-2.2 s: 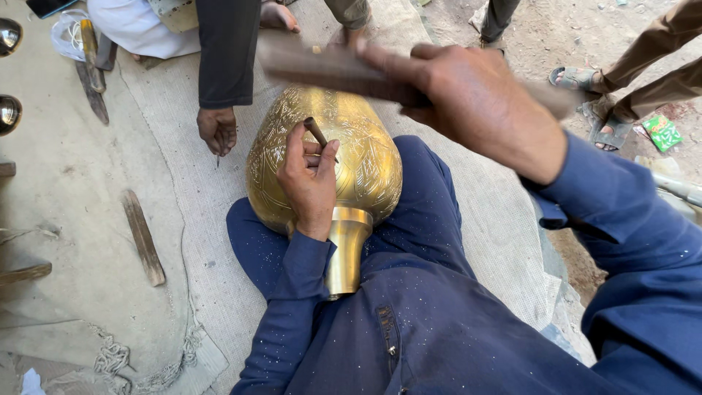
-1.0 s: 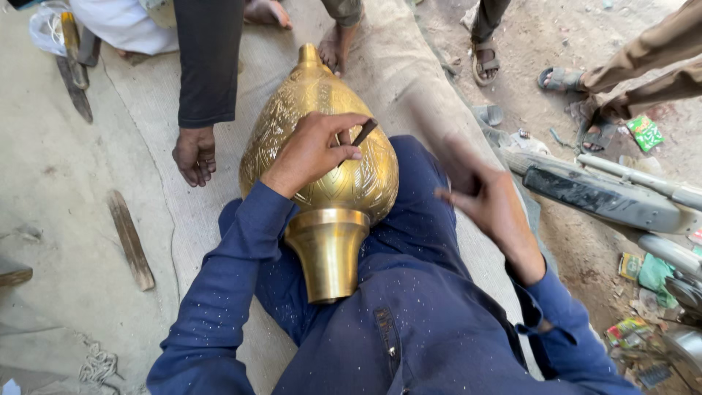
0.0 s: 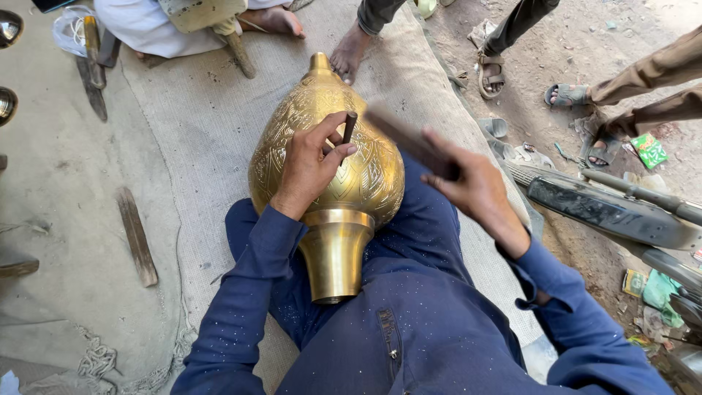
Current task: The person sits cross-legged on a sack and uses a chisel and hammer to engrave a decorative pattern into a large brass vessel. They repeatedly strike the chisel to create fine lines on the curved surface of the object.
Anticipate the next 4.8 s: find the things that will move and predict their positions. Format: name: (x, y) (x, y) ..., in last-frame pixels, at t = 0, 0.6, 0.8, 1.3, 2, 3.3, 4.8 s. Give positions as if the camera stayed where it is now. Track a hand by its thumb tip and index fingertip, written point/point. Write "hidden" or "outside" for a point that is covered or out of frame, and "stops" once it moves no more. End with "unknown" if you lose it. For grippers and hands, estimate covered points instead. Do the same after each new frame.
small metal chisel: (348, 133) (358, 138) (362, 142) (373, 159) (360, 139) (347, 137) (327, 144)
dark wooden mallet stick: (433, 157) (454, 140) (467, 154) (437, 199) (451, 151) (438, 128) (457, 121)
left hand: (357, 147)/(352, 112) (358, 157)/(361, 122) (361, 161)/(369, 127) (363, 175)/(384, 149) (357, 157)/(366, 124) (352, 154)/(347, 115) (341, 154)/(321, 126)
right hand: (419, 183)/(424, 128) (438, 171)/(450, 112) (445, 175)/(475, 123) (428, 223)/(447, 178) (428, 177)/(454, 130) (420, 155)/(431, 94) (420, 133)/(385, 90)

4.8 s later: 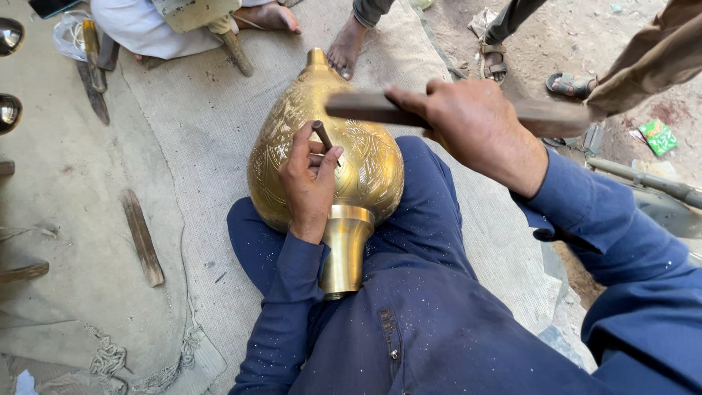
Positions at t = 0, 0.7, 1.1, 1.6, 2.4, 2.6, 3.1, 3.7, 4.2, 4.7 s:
small metal chisel: (326, 140) (344, 135) (365, 141) (357, 118) (368, 122) (362, 119) (345, 118) (339, 123) (312, 125) (313, 123)
dark wooden mallet stick: (455, 113) (450, 97) (484, 145) (453, 207) (448, 140) (447, 126) (445, 83) (433, 80) (420, 101) (386, 39)
left hand: (340, 150)/(319, 123) (354, 149)/(342, 113) (363, 162)/(372, 123) (359, 137)/(365, 98) (369, 141)/(382, 103) (368, 137)/(377, 96) (355, 132)/(349, 96) (350, 135)/(340, 103) (328, 131)/(300, 105) (330, 128)/(299, 105)
right hand: (419, 126)/(382, 84) (436, 137)/(429, 62) (455, 175)/(480, 128) (434, 221)/(460, 176) (424, 156)/(451, 101) (422, 150)/(434, 93) (428, 110)/(436, 47) (423, 113)/(403, 50) (411, 122)/(383, 72) (369, 72)/(322, 18)

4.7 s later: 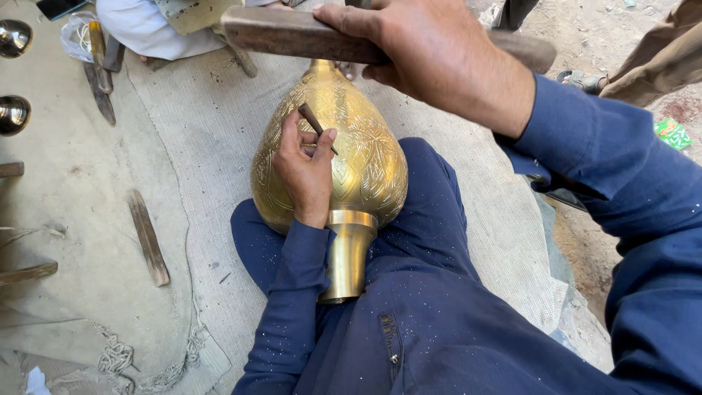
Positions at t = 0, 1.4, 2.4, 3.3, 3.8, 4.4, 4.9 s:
small metal chisel: (316, 125) (351, 121) (347, 120) (322, 121) (319, 119) (312, 126) (316, 128)
dark wooden mallet stick: (389, 42) (433, 162) (446, 111) (455, 90) (426, 71) (443, 82) (439, 64)
left hand: (334, 130)/(303, 106) (358, 136)/(364, 94) (355, 136)/(353, 97) (335, 132)/(317, 98) (332, 134)/(316, 101) (330, 130)/(303, 105) (333, 132)/(306, 117)
right hand: (372, 75)/(324, 21) (418, 182)/(421, 119) (431, 142)/(436, 88) (412, 51)/(421, 33) (397, 102)/(395, 41) (414, 110)/(374, 65) (397, 82)/(350, 29)

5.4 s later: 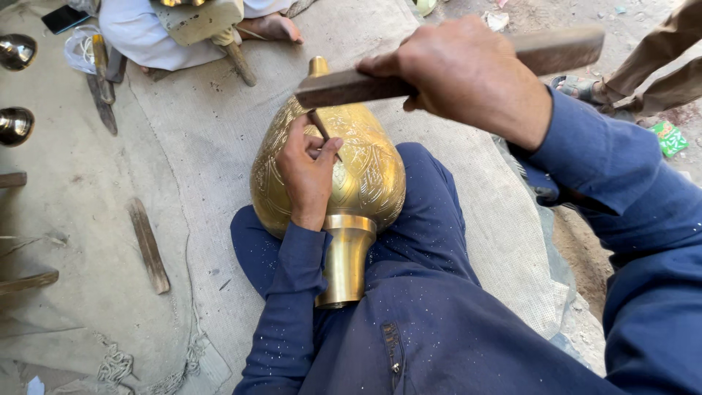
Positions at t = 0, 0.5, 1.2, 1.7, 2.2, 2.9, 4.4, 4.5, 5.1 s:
small metal chisel: (322, 132) (356, 127) (368, 131) (357, 120) (329, 124) (313, 133) (257, 188) (257, 234) (257, 253)
dark wooden mallet stick: (450, 70) (452, 112) (459, 177) (449, 120) (459, 90) (373, 58) (452, 228) (450, 231) (457, 216)
left hand: (341, 140)/(315, 113) (361, 146)/(360, 105) (366, 148)/(383, 113) (364, 138)/(367, 98) (341, 134)/(327, 105) (332, 136)/(301, 118) (275, 194)/(257, 178) (272, 228)/(260, 221) (273, 253)/(259, 246)
right hand: (399, 93)/(355, 56) (435, 148)/(435, 84) (431, 186)/(453, 152) (433, 138)/(449, 81) (424, 115)/(393, 67) (353, 71)/(307, 29) (428, 228)/(438, 199) (429, 228)/(443, 202) (422, 222)/(431, 201)

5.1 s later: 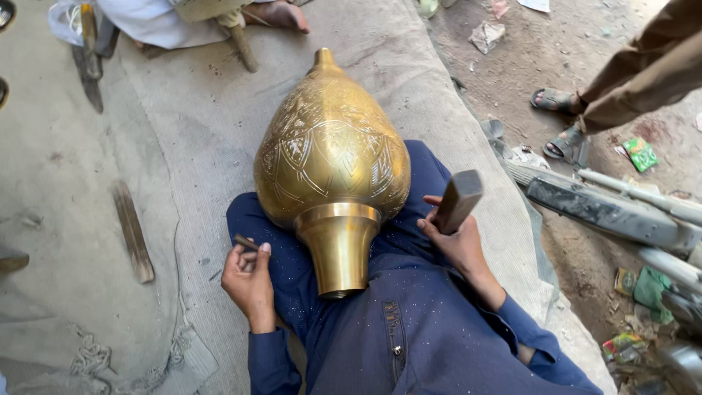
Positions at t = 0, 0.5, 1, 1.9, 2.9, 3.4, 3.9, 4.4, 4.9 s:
small metal chisel: (249, 244) (278, 181) (330, 146) (357, 143) (349, 138) (355, 140) (360, 147) stops
dark wooden mallet stick: (452, 214) (429, 212) (439, 200) (443, 170) (447, 184) (462, 153) (464, 162) (450, 184) (443, 191)
left hand: (265, 244)/(251, 237) (293, 184)/(279, 170) (338, 157)/(333, 128) (353, 163)/(363, 131) (353, 156)/(355, 122) (355, 159)/(362, 125) (357, 165)/(367, 133) stops
right hand: (419, 218)/(427, 199) (406, 236)/(415, 220) (423, 220)/(439, 177) (433, 196)/(448, 142) (438, 211)/(456, 160) (440, 188)/(462, 137) (440, 203)/(460, 150) (435, 209)/(457, 157) (437, 217)/(455, 167)

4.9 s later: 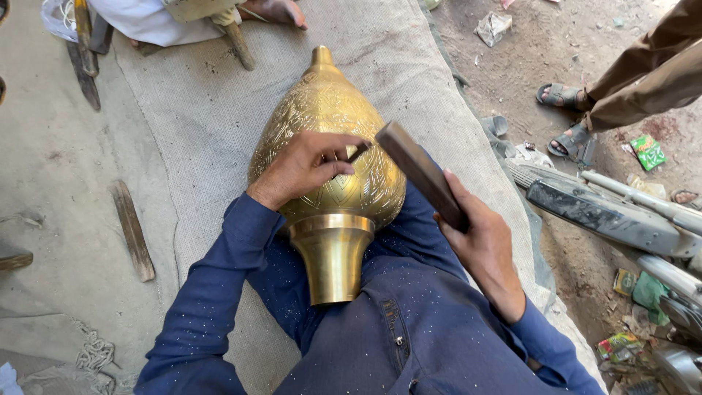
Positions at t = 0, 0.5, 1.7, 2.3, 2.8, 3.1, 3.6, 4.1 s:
dark wooden mallet stick: (441, 195) (453, 171) (455, 199) (464, 165) (454, 188) (453, 203) (454, 196) (450, 185)
right hand: (434, 220)/(453, 171) (439, 203)/(463, 147) (434, 226)/(470, 173) (437, 212)/(461, 155) (440, 223)/(462, 166) (438, 231)/(461, 175) (438, 227)/(462, 173) (431, 214)/(460, 159)

